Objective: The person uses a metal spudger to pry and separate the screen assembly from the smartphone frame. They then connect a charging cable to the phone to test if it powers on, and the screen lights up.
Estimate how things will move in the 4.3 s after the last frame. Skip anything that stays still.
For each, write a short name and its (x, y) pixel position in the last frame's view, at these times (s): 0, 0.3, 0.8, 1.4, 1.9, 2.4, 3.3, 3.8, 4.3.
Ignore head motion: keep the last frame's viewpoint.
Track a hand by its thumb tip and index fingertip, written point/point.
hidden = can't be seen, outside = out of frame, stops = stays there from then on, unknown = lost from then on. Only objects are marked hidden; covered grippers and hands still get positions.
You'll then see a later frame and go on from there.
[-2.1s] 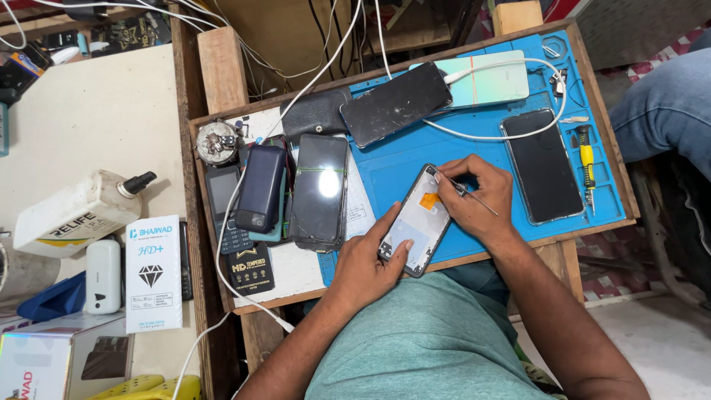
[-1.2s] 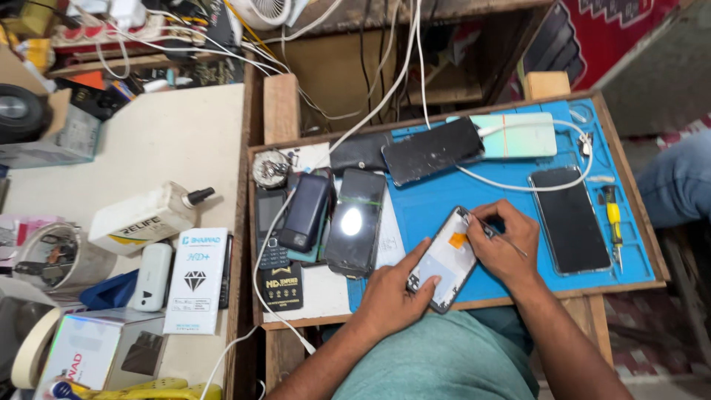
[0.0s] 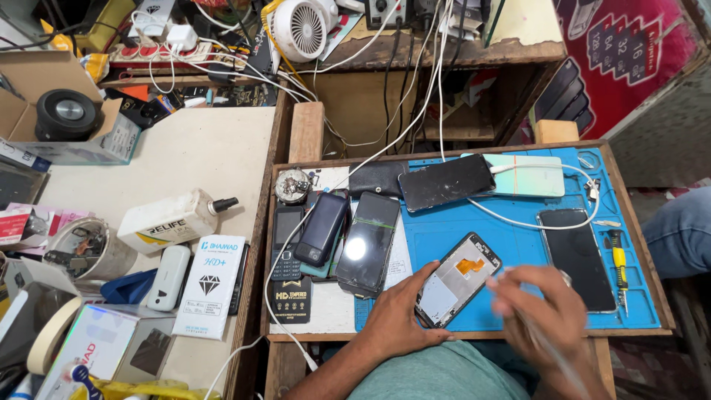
opened smartphone frame with orange flex cable: (457, 281) (469, 274) (458, 296) (458, 292) (461, 303) (467, 312) (456, 312) (453, 309) (450, 305)
flat metal spudger: (541, 339) hidden hidden hidden (547, 314) (560, 290) (538, 332) (537, 323) (528, 321)
left hand: (449, 340)/(435, 259) (465, 341)/(448, 258) (454, 359)/(437, 270) (454, 357)/(437, 269) (445, 353)/(444, 276) (444, 359)/(444, 280) (440, 370)/(430, 286) (432, 362)/(428, 281) (430, 360)/(426, 281)
right hand: (487, 293)/(492, 283) outside/(489, 394) outside outside (495, 370)/(478, 352) (536, 276)/(535, 270) (512, 299)/(516, 290) (512, 291)/(516, 283) (506, 293)/(510, 286)

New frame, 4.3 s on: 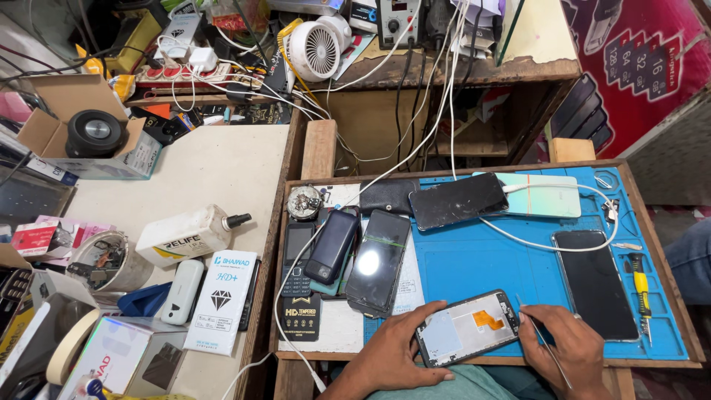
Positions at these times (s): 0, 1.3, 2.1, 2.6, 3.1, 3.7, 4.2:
flat metal spudger: (547, 346) (547, 332) (553, 341) (549, 343) (550, 341) (543, 327) (546, 323)
left hand: (448, 382)/(443, 302) (445, 362)/(437, 293) (451, 362)/(443, 295) (453, 369)/(443, 300) (454, 368)/(443, 299) stops
right hand: (524, 317)/(527, 309) (522, 307)/(520, 297) (527, 314)/(530, 311) (524, 316)/(525, 314) (525, 315)/(525, 311) (521, 297)/(518, 297) (524, 298)/(526, 303)

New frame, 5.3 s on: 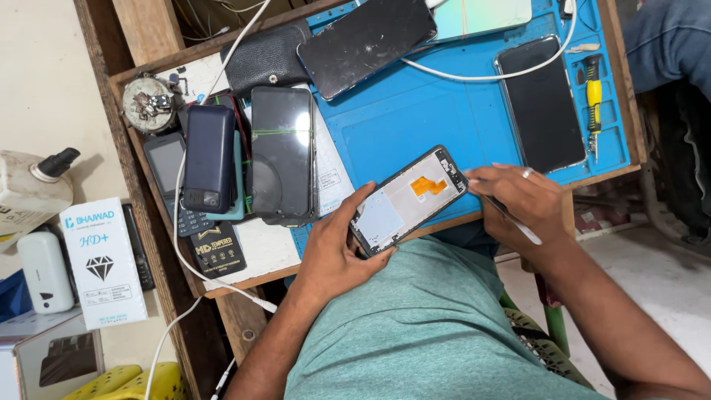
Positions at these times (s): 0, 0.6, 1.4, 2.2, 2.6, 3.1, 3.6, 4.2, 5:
opened smartphone frame with orange flex cable: (408, 201) (409, 200) (409, 196) (398, 192) (381, 160) (390, 172) (401, 174) (371, 194) (369, 192)
flat metal spudger: (507, 216) (507, 206) (506, 192) (510, 193) (496, 196) (467, 216) (453, 258) (453, 240) (453, 216)
left hand: (391, 251)/(371, 181) (395, 251)/(373, 180) (393, 251)/(373, 180) (381, 240)/(362, 182) (376, 234)/(363, 189) (391, 250)/(391, 210) (392, 234)/(367, 165) (418, 266)/(335, 146) (415, 257)/(337, 155)
right hand: (478, 183)/(476, 182) (476, 176)/(474, 178) (471, 166)/(476, 169) (475, 173)/(479, 170) (461, 176)/(466, 173) (433, 200)/(429, 188) (412, 238)/(419, 216) (417, 252)/(416, 235) (422, 206)/(424, 200)

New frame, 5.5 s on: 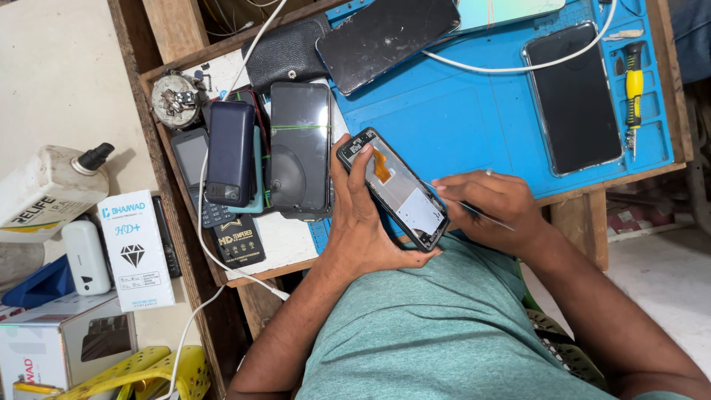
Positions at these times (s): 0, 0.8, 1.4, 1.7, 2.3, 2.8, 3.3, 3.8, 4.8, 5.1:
flat metal spudger: (477, 210) (494, 216) (417, 138) (455, 177) (459, 183) (509, 224) (419, 142) (486, 218) (411, 129) (440, 155)
left hand: (439, 255)/(365, 147) (440, 254)/(368, 150) (437, 254)/(363, 152) (440, 253)/(363, 150) (439, 255)/(367, 151) (440, 256)/(367, 151) (437, 257)/(363, 154) (438, 258)/(360, 153) (431, 259)/(349, 151) (433, 259)/(352, 157)
right hand: (443, 198)/(444, 192) (456, 207)/(457, 202) (387, 138)/(389, 132) (428, 175)/(424, 170) (430, 180)/(429, 172) (469, 222)/(470, 216) (394, 147)/(395, 142) (463, 218)/(464, 214) (376, 133)/(375, 128) (410, 163)/(416, 162)

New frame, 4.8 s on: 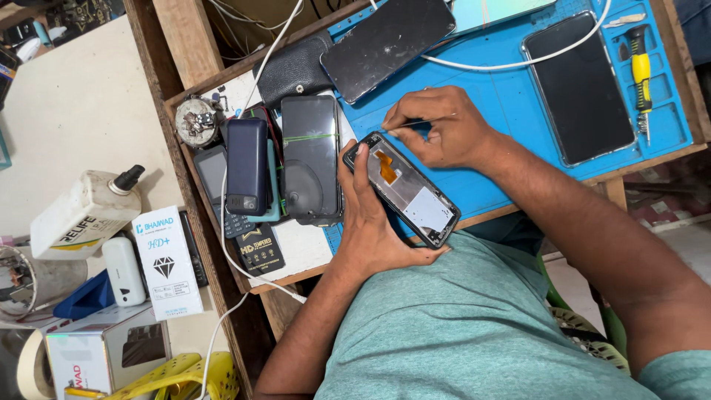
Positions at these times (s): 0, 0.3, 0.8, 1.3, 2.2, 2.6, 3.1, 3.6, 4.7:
opened smartphone frame with orange flex cable: (402, 189) (403, 189) (403, 192) (403, 210) (395, 214) (393, 207) stops
flat metal spudger: (419, 123) (450, 148) (512, 204) (510, 217) (510, 214) (510, 225) (508, 214) (509, 209) (480, 189)
left hand: (449, 251)/(360, 149) (451, 251)/(363, 154) (453, 257)/(374, 167) (407, 231)/(361, 218) (394, 221)/(365, 168) (385, 212)/(357, 159) (383, 208)/(354, 156) (383, 209)/(355, 155) (388, 212)/(365, 150)
right hand: (385, 130)/(384, 125) (421, 157)/(427, 156) (477, 208)/(481, 207) (474, 206)/(481, 208) (471, 202)/(475, 205) (465, 206)/(472, 207) (463, 201)/(468, 202) (468, 201)/(473, 203) (442, 189)/(443, 187)

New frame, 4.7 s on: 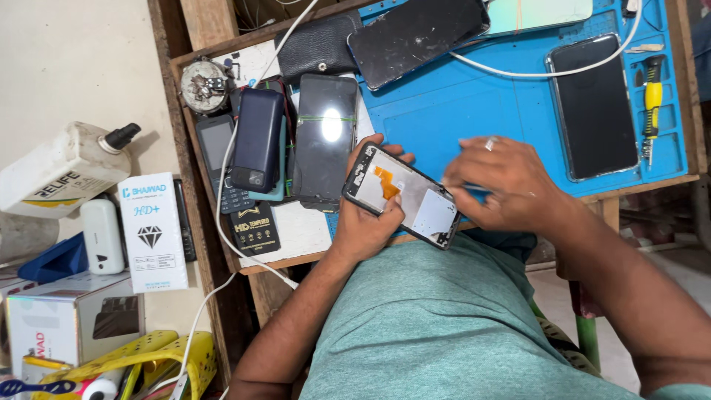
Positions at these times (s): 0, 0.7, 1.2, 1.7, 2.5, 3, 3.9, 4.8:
opened smartphone frame with orange flex cable: (401, 194) (400, 204) (399, 201) (399, 191) (407, 182) (408, 186) (409, 188) (441, 195)
flat metal spudger: (489, 191) (505, 182) (521, 181) (526, 198) (532, 190) (530, 200) (529, 207) (549, 168)
left hand: (394, 204)/(378, 138) (409, 218)/(359, 168) (404, 209)/(356, 162) (395, 202)/(335, 147) (398, 194)/(346, 135) (395, 192)/(353, 132) (394, 190)/(363, 128) (348, 226)/(416, 168)
right hand: (451, 187)/(453, 185) (469, 176)/(470, 176) (476, 173)/(477, 173) (475, 173)/(464, 184) (484, 170)/(474, 184) (486, 183)/(472, 186) (485, 194)/(472, 195) (512, 152)/(495, 151)

